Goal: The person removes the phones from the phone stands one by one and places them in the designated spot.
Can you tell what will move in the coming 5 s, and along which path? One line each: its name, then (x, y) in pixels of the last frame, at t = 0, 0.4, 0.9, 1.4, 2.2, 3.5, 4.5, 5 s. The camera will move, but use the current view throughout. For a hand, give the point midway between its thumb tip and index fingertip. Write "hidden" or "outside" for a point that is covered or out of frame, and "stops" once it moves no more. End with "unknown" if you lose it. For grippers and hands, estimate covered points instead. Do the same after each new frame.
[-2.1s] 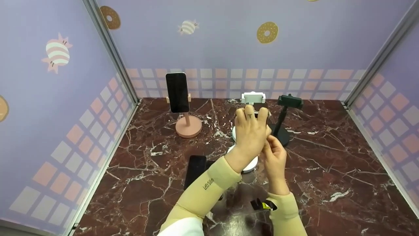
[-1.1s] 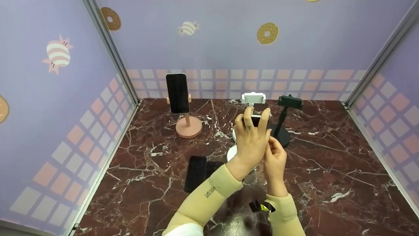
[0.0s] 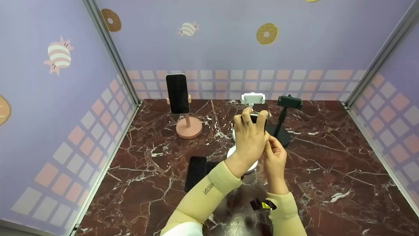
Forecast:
black smartphone with silver edge: (253, 134) (252, 134) (252, 134) (251, 134) (250, 135) (249, 135) (246, 139) (235, 141)
left hand: (259, 120) (259, 120) (260, 121) (260, 121) (260, 123) (259, 123) (254, 126) (240, 129)

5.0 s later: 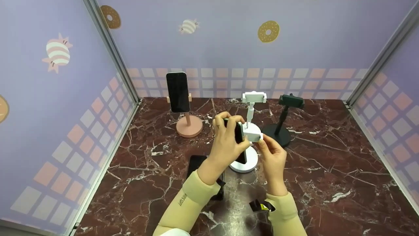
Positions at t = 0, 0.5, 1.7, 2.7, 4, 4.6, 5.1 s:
black smartphone with silver edge: (236, 141) (223, 143) (174, 158) (172, 167) (179, 170) stops
left hand: (241, 128) (228, 131) (181, 145) (180, 153) (186, 153) stops

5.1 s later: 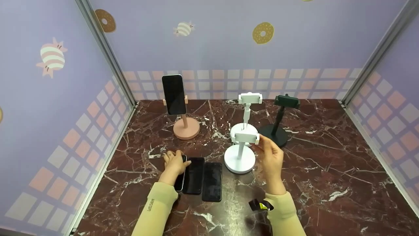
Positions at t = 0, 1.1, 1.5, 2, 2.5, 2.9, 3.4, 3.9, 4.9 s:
white phone stand: (240, 151) (240, 151) (237, 146) (228, 136) (221, 129) (218, 127) stops
right hand: (258, 133) (241, 137) (235, 131) (226, 123) (218, 116) (216, 113) (213, 113) (214, 113) (214, 117)

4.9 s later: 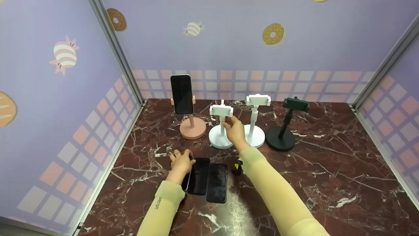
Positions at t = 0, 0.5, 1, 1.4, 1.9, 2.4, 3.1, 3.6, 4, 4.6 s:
pink phone stand: (192, 120) (192, 120) (192, 120) (192, 120) (192, 120) (192, 120) (189, 122) (190, 127) (186, 129) (192, 138)
black smartphone with white edge: (182, 94) (182, 94) (182, 94) (182, 94) (182, 94) (182, 94) (182, 96) (181, 101) (181, 101) (188, 106)
left hand: (191, 155) (191, 155) (191, 151) (186, 137) (173, 116) (170, 102) (170, 100) (169, 102) (168, 103) (174, 109)
right hand: (221, 118) (223, 120) (218, 123) (212, 122) (203, 116) (193, 108) (192, 100) (189, 102) (188, 104) (198, 109)

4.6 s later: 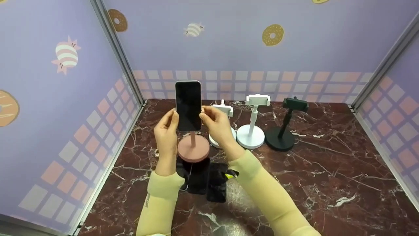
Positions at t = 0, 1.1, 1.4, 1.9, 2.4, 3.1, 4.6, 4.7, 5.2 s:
pink phone stand: (192, 138) (249, 157) (249, 158) stops
black smartphone with white edge: (189, 106) (257, 128) (259, 132) (256, 135) stops
left hand: (175, 109) (240, 130) (242, 133) (240, 136) (238, 137) (251, 117) (269, 118) (267, 118) (262, 120)
right hand: (198, 109) (265, 132) (266, 136) (263, 139) stops

